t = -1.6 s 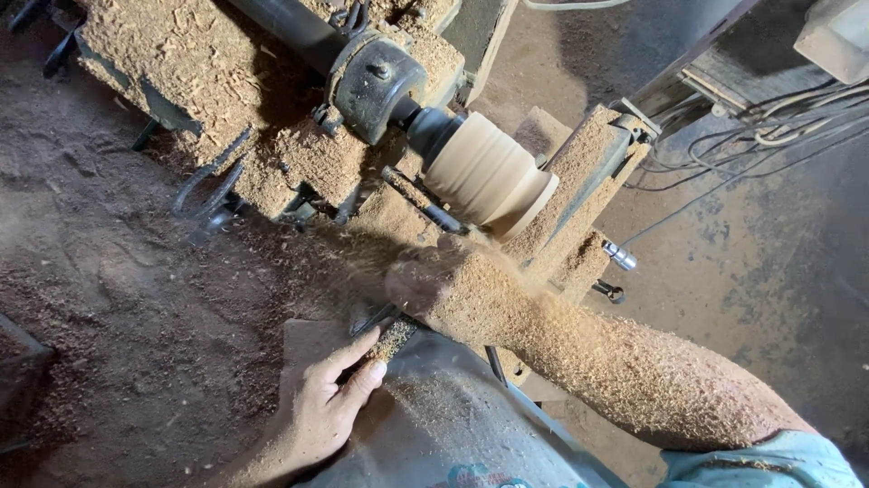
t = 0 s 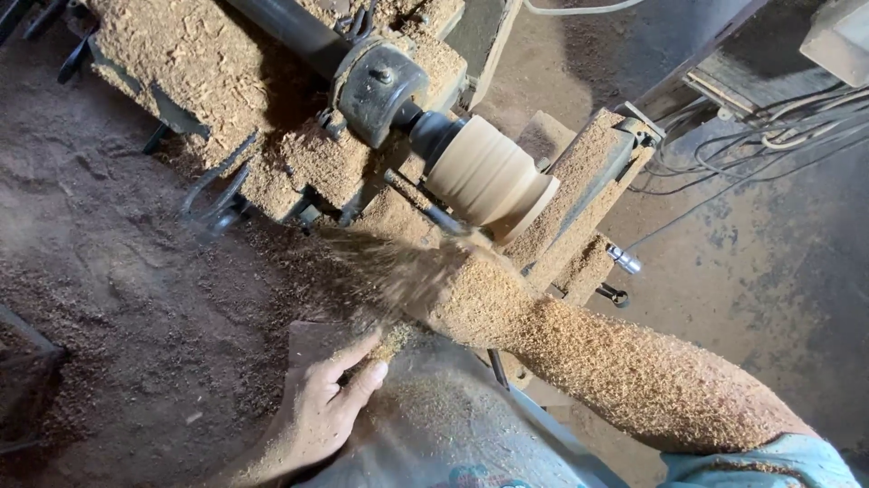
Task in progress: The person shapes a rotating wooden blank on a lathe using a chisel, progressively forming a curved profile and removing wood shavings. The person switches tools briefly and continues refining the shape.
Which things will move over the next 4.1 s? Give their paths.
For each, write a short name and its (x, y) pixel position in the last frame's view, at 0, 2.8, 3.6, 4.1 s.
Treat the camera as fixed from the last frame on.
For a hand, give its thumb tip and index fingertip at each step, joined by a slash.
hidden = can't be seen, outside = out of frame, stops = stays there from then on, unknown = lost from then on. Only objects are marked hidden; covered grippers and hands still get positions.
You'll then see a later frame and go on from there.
right hand: (470, 283)/(454, 271) (437, 257)/(461, 250) (457, 260)/(429, 255) (456, 271)/(437, 256)

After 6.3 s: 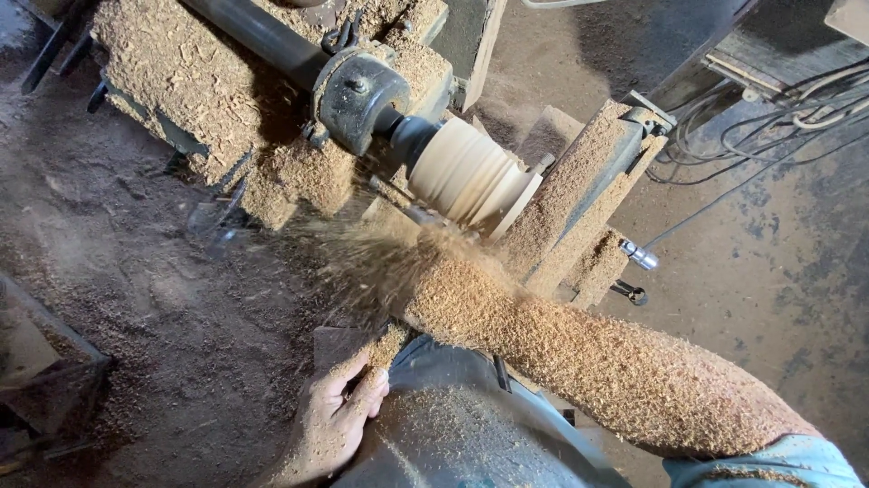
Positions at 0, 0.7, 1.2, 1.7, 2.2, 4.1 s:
left hand: (381, 369)/(393, 376) (384, 382)/(398, 355) (387, 382)/(399, 363) (388, 380)/(391, 393) (379, 381)/(379, 345) (372, 378)/(386, 347)
right hand: (435, 258)/(425, 238) (450, 270)/(425, 239) (365, 247)/(336, 229) (453, 331)/(448, 241) (478, 335)/(443, 255) (400, 289)/(408, 302)

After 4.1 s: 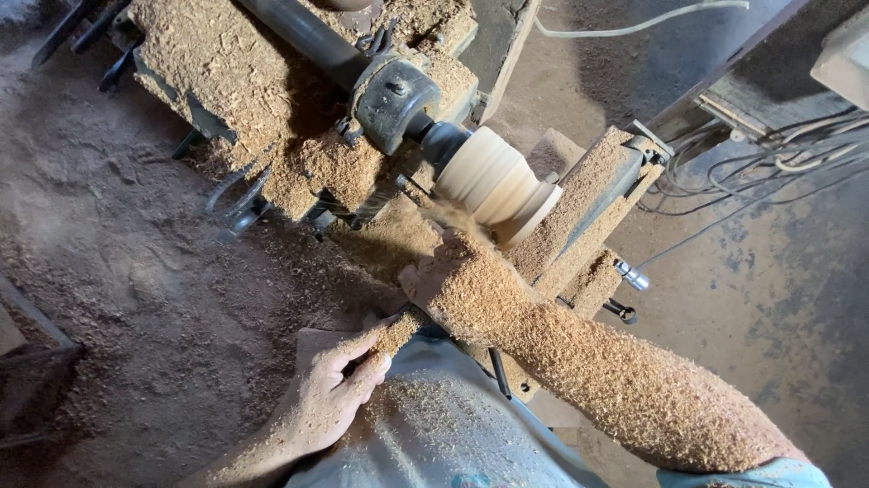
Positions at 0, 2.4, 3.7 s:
sawdust-covered turning chisel: (403, 327) (374, 325) (373, 323)
left hand: (383, 359)/(394, 333) (367, 356)/(383, 345) (362, 349)/(377, 322)
right hand: (417, 274)/(423, 288) (419, 225)/(402, 243) (421, 234)/(421, 255)

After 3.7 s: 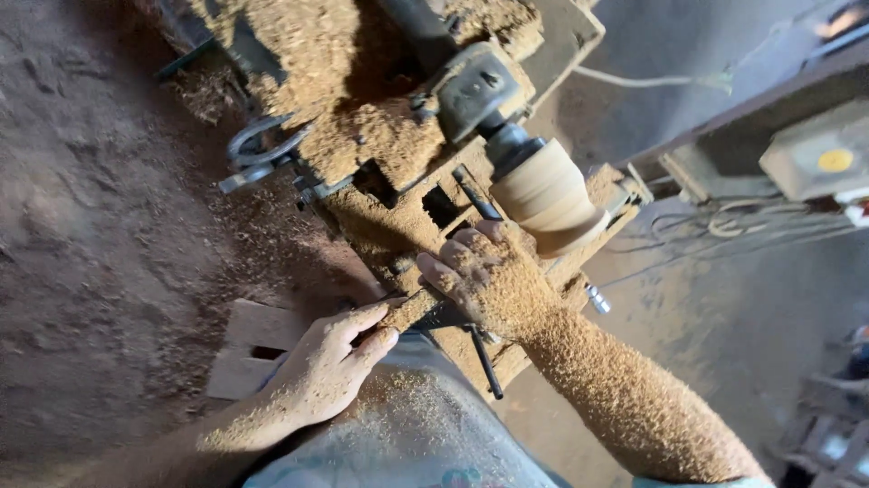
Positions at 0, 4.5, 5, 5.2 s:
sawdust-covered turning chisel: (417, 305) (432, 320) stops
left hand: (392, 330)/(400, 304) (418, 341)/(433, 324) (407, 341)/(408, 333) (407, 340)/(408, 352)
right hand: (493, 226)/(503, 247) (493, 309)/(488, 281) (464, 290)/(460, 280) (466, 287)/(461, 278)

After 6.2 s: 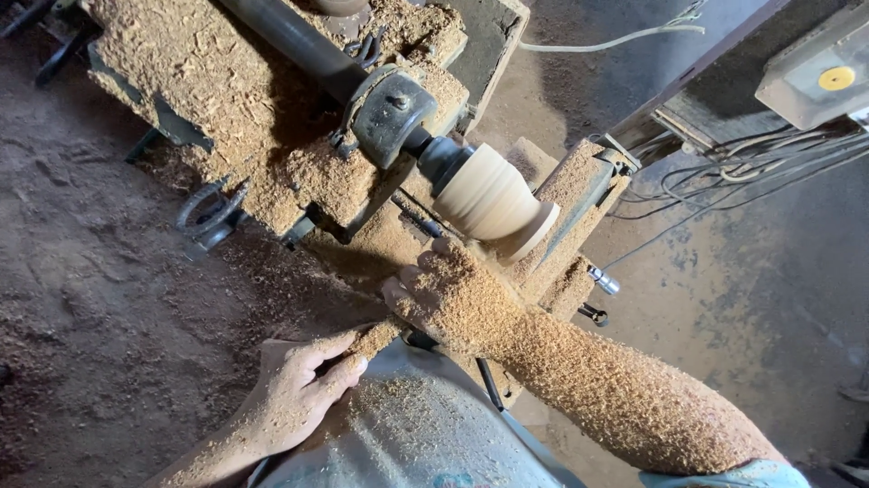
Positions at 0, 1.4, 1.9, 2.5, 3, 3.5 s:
sawdust-covered turning chisel: (383, 333) (376, 318) (377, 322) (389, 325) (395, 328) (404, 328)
left hand: (361, 356)/(375, 344) (359, 351)/(374, 326) (358, 355)/(372, 331) (366, 358)/(378, 358) (369, 361)/(382, 349) (378, 355)/(388, 363)
right hand: (490, 269)/(452, 268) (422, 232)/(426, 238) (392, 261)/(391, 257) (454, 232)/(445, 245) (481, 240)/(459, 251) (475, 238)/(463, 256)

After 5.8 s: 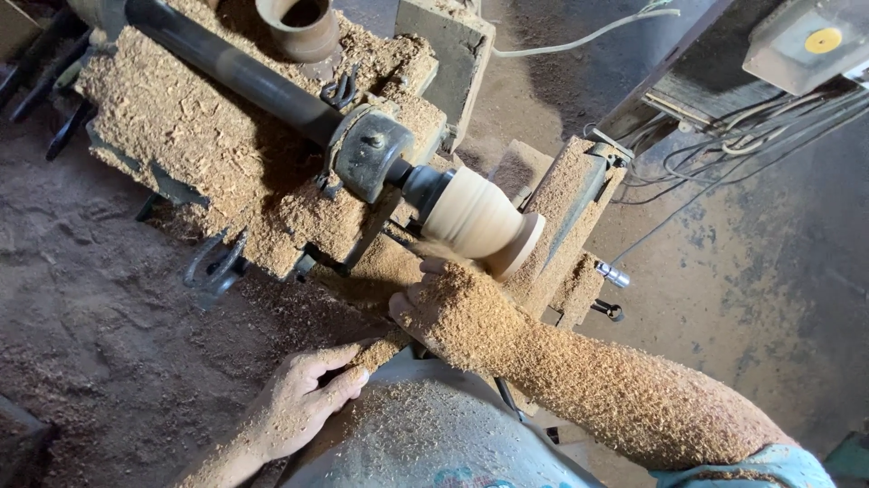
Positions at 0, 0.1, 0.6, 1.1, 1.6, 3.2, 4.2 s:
sawdust-covered turning chisel: (387, 347) (384, 347) (382, 346) (382, 348) (380, 346) (358, 362) (384, 358)
right hand: (406, 286)/(408, 289) (445, 261)/(439, 280) (449, 268)/(429, 273) (445, 266)/(418, 268) (462, 267)/(414, 275) (427, 294)/(392, 301) (467, 306)/(436, 290)

